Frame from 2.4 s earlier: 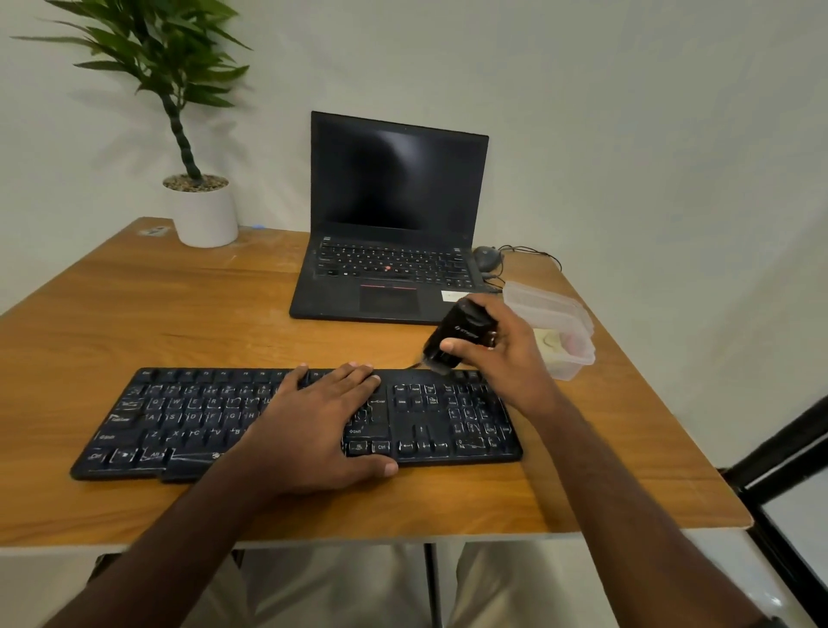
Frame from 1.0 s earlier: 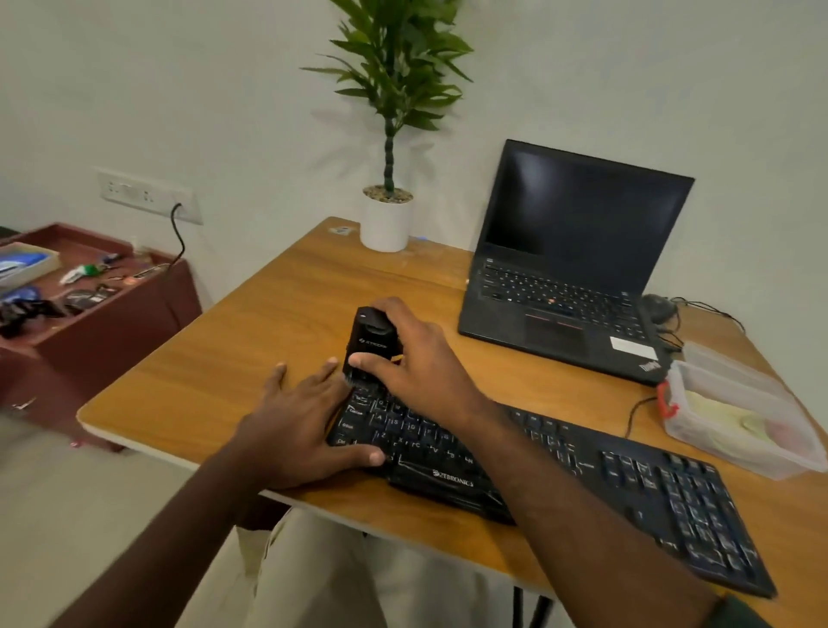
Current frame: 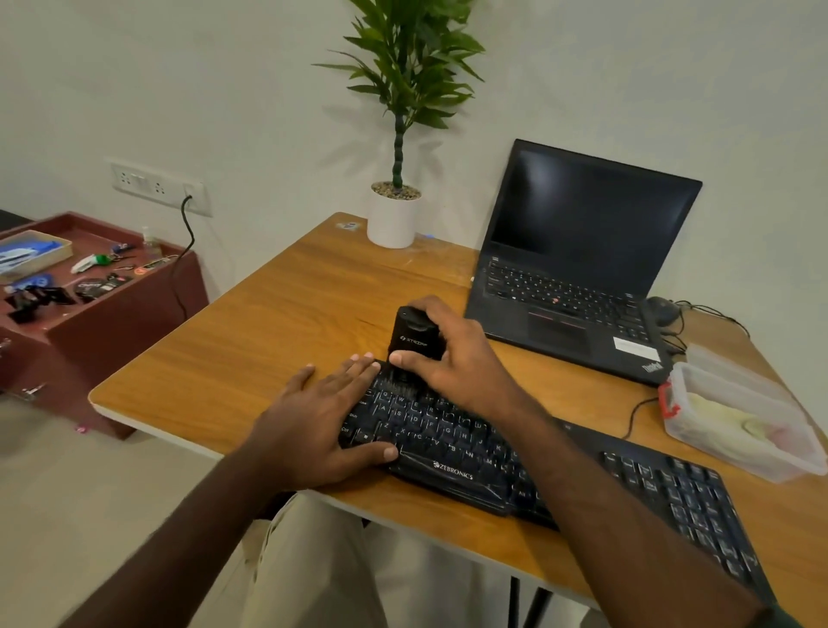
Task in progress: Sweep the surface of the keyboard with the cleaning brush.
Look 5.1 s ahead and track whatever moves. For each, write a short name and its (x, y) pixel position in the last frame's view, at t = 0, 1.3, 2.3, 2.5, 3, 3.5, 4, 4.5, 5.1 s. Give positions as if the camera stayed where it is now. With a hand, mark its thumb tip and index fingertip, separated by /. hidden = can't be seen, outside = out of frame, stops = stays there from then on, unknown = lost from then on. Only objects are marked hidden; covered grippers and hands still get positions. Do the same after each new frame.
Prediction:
black cleaning brush: (414, 343) (517, 375) (551, 392) (552, 377) (593, 395) (621, 406) (637, 408) (686, 411) (690, 421)
left hand: (391, 444)/(377, 355) (391, 450)/(378, 358) (393, 448)/(381, 357) (393, 449)/(383, 359) (394, 447)/(383, 357) (393, 448)/(381, 359) (413, 449)/(397, 367) (530, 507)/(498, 389) (501, 492)/(466, 392)
right hand: (393, 354)/(401, 313) (495, 383)/(500, 341) (530, 406)/(525, 367) (531, 379)/(539, 343) (567, 395)/(574, 358) (596, 408)/(598, 371) (612, 407)/(622, 372) (663, 408)/(679, 372) (663, 419)/(673, 380)

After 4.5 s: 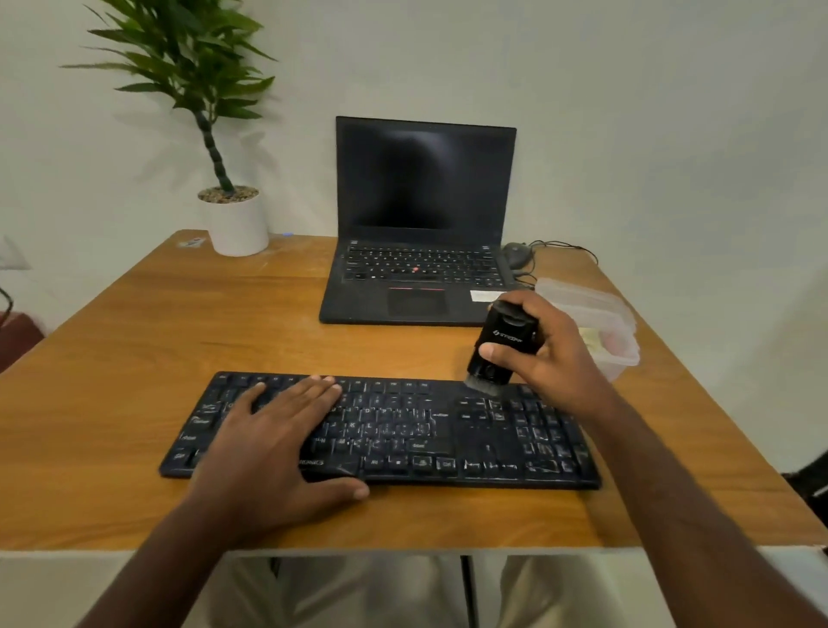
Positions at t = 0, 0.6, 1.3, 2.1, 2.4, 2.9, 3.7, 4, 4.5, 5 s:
black cleaning brush: (502, 346) (510, 353) (470, 360) (460, 359) (484, 361) (554, 367) (567, 360) (546, 366) (536, 365) (384, 351)
left hand: (367, 484)/(339, 375) (345, 477)/(312, 386) (345, 477)/(313, 384) (345, 475)/(313, 387) (344, 475)/(312, 387) (345, 476)/(309, 387) (344, 474)/(309, 390) (345, 475)/(312, 389) (346, 474)/(312, 390) (326, 484)/(300, 381)
right hand: (483, 348)/(491, 311) (487, 358)/(491, 319) (449, 374)/(451, 334) (448, 368)/(451, 326) (471, 373)/(471, 329) (540, 379)/(538, 339) (550, 370)/(549, 330) (534, 378)/(534, 335) (521, 374)/(519, 333) (371, 362)/(379, 310)

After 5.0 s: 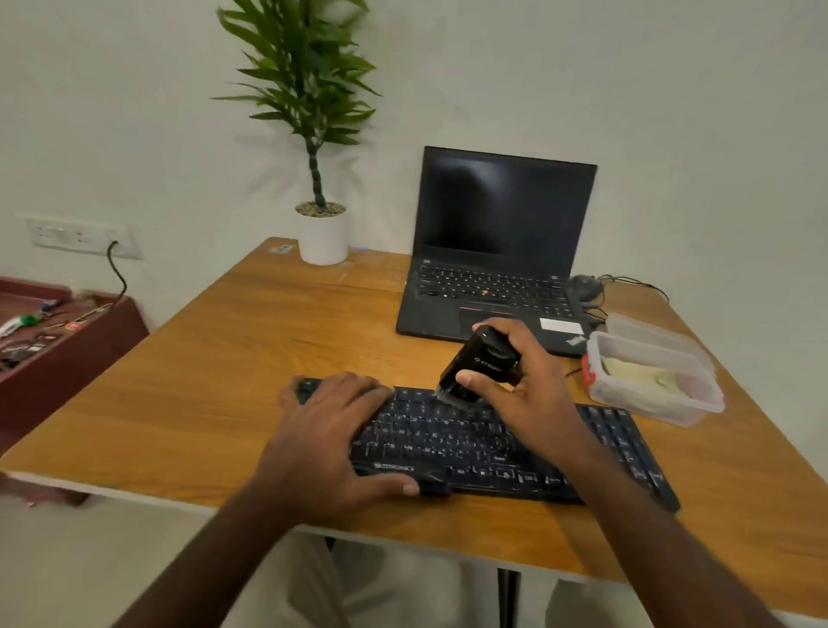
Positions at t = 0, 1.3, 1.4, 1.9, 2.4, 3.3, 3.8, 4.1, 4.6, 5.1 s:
black cleaning brush: (475, 366) (299, 375) (322, 372) (359, 371) (368, 378) (368, 371) (400, 371) (451, 382) (443, 378) (464, 373)
left hand: (418, 482)/(389, 385) (310, 474)/(304, 378) (309, 475)/(301, 370) (312, 470)/(307, 370) stops
right hand: (461, 375)/(475, 328) (286, 388)/(278, 342) (308, 385)/(297, 341) (341, 386)/(333, 341) (355, 391)/(342, 347) (351, 383)/(349, 333) (381, 382)/(385, 337) (432, 393)/(423, 348) (423, 388)/(418, 342) (443, 380)/(441, 338)

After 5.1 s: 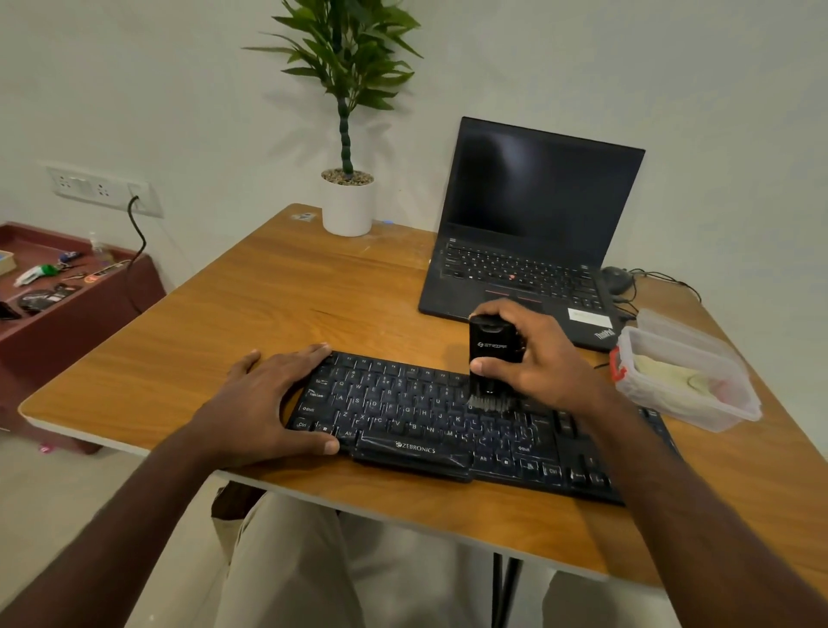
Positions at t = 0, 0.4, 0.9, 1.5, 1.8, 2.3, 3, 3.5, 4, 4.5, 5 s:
black cleaning brush: (494, 359) (493, 370) (485, 365) (479, 365) (540, 377) (539, 376) (569, 386) (589, 391) (581, 391) (623, 392) (607, 386)
left hand: (335, 443)/(330, 339) (335, 443)/(330, 340) (337, 442)/(332, 339) (337, 441)/(332, 339) (335, 441)/(331, 340) (333, 440)/(328, 340) (482, 467)/(439, 401) (479, 466)/(436, 404) (485, 469)/(442, 400) (472, 454)/(439, 386) (536, 462)/(475, 392)
right hand: (471, 363)/(472, 319) (474, 375)/(474, 332) (468, 375)/(467, 327) (461, 375)/(463, 325) (516, 385)/(519, 335) (520, 387)/(521, 335) (550, 397)/(546, 343) (568, 401)/(567, 347) (561, 401)/(554, 349) (600, 402)/(597, 349) (584, 395)/(586, 343)

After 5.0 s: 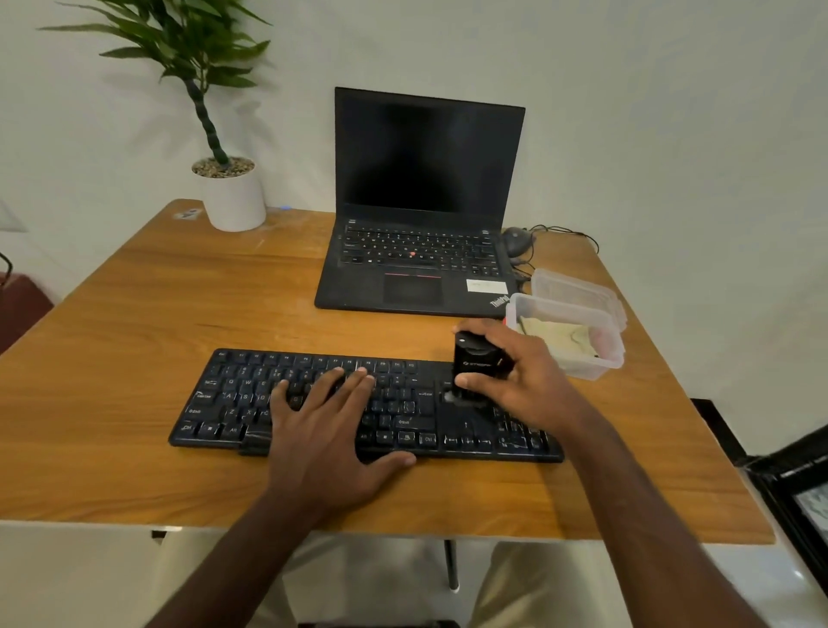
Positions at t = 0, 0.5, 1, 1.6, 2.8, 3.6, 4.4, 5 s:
black cleaning brush: (476, 368) (513, 358) (590, 364) (533, 370) (313, 356) (198, 372) (213, 360) (260, 363)
left hand: (416, 451)/(368, 386) (420, 449)/(368, 385) (418, 450)/(371, 384) (418, 451)/(371, 386) (227, 441)/(203, 375) (212, 440)/(198, 360) (228, 450)/(202, 361) (235, 450)/(205, 361)
right hand: (458, 379)/(455, 329) (498, 369)/(500, 321) (569, 377)/(571, 328) (520, 381)/(517, 338) (299, 368)/(303, 314) (175, 383)/(180, 333) (192, 373)/(191, 320) (239, 377)/(231, 331)

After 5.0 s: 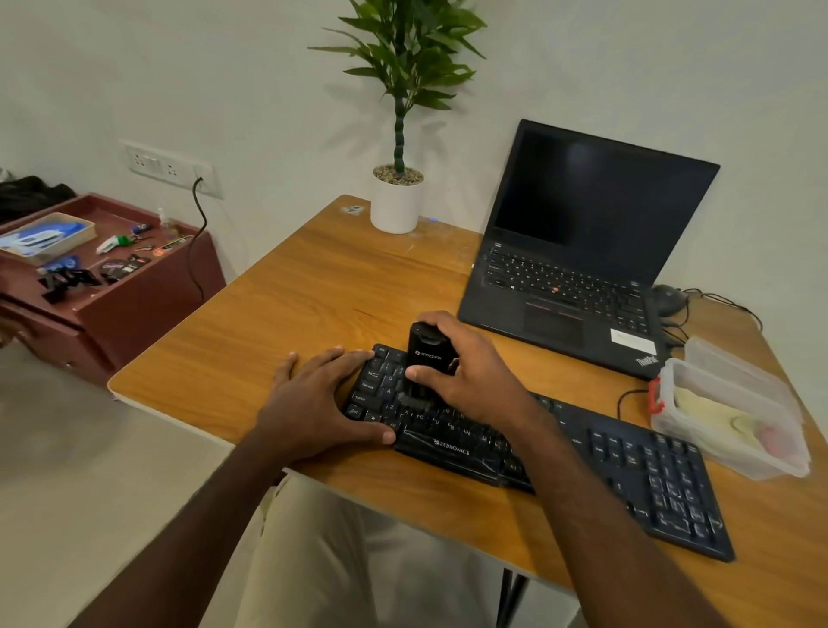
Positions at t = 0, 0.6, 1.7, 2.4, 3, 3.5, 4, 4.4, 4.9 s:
black cleaning brush: (428, 363) (458, 377) (491, 383) (574, 409) (565, 411) (558, 409) (581, 419) (652, 430) (684, 442)
left hand: (392, 435)/(370, 346) (392, 436)/(369, 346) (391, 434)/(370, 346) (393, 433)/(369, 346) (393, 433)/(370, 347) (394, 434)/(370, 347) (395, 435)/(372, 347) (495, 465)/(451, 372) (561, 495)/(518, 404)
right hand: (408, 369)/(410, 326) (441, 383)/(440, 344) (470, 394)/(476, 345) (549, 416)/(549, 365) (546, 421)/(547, 371) (540, 423)/(547, 374) (558, 431)/(571, 383) (627, 439)/(639, 389) (654, 450)/(658, 399)

